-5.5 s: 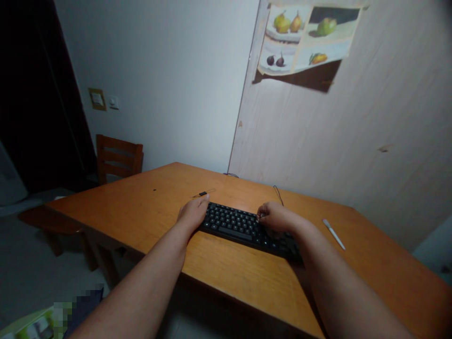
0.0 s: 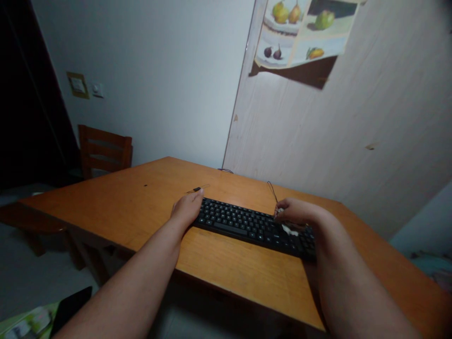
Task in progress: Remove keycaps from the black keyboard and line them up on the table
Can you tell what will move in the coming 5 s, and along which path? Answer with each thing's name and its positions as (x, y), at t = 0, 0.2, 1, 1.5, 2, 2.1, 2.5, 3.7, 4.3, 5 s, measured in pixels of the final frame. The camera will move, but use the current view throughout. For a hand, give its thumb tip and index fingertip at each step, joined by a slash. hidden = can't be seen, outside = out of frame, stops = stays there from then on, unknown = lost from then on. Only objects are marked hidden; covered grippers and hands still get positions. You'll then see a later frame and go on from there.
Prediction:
crumpled white tissue: (288, 229) (283, 234) (293, 245) (289, 241) (290, 243) (287, 240) (282, 238) (277, 236) (278, 236) (269, 233)
right hand: (279, 222)/(276, 221) (276, 225)/(273, 224) (279, 231)/(275, 230) (280, 231)/(275, 230) (279, 229)/(277, 229) (276, 227)/(274, 227) (272, 226)/(270, 226) (268, 225)/(265, 225) (267, 225)/(264, 226) (261, 223)/(258, 223)

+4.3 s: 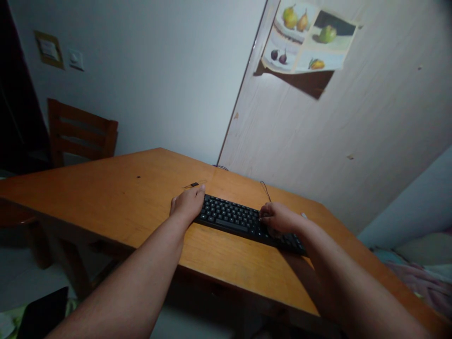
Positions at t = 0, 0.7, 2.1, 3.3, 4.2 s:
left hand: (206, 188)/(203, 197) (205, 188)/(203, 195) (205, 187)/(203, 196) (205, 186)/(203, 197) (191, 181)/(197, 189)
right hand: (264, 222)/(262, 223) (259, 220)/(256, 221) (249, 217)/(247, 217) (240, 213)/(237, 213) (234, 213)/(231, 213)

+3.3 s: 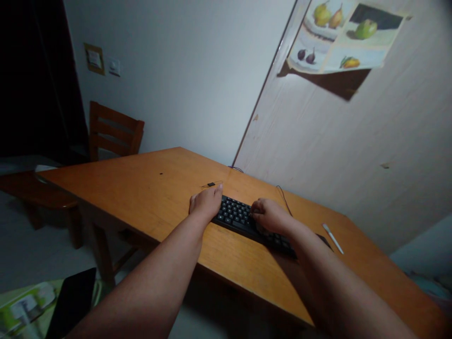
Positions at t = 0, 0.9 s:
left hand: (223, 187)/(219, 197) (210, 180)/(213, 188)

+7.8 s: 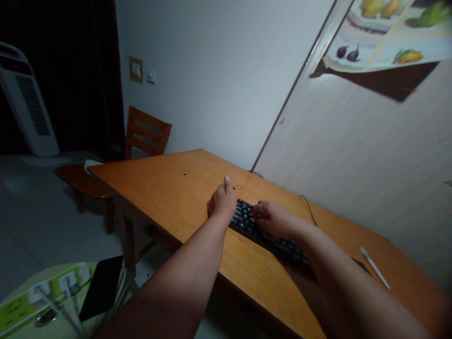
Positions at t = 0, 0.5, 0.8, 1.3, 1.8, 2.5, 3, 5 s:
crumpled white tissue: hidden (253, 221) (261, 218) (258, 222) (258, 222) (277, 242) (279, 244) (290, 230)
right hand: (260, 221)/(254, 221) (260, 222)/(254, 222) (265, 219)/(261, 219) (263, 224)/(259, 223) (261, 223)/(257, 222) (268, 229)/(263, 230) (270, 228)/(265, 229) (284, 219)/(282, 219)

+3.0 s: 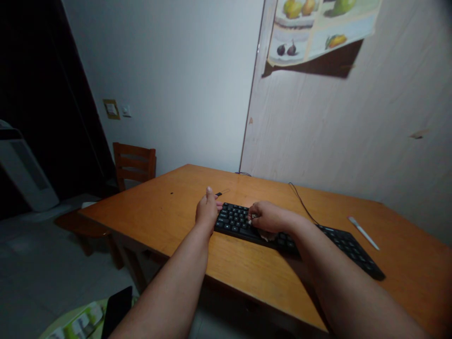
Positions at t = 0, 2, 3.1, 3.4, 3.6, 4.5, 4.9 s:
crumpled white tissue: (266, 236) (269, 220) (251, 218) (246, 217) (235, 216) (252, 219) (251, 219)
left hand: (209, 189)/(219, 197) (218, 191)/(221, 198) (264, 202)/(271, 207) (246, 200)/(242, 202) (238, 202)/(236, 204) (254, 221)/(252, 223) (247, 223)/(251, 222)
right hand: (256, 224)/(252, 225) (262, 212)/(262, 213) (260, 211)/(260, 189) (292, 194)/(289, 175) (319, 178)/(316, 169) (323, 209)/(320, 206) (320, 210)/(316, 210)

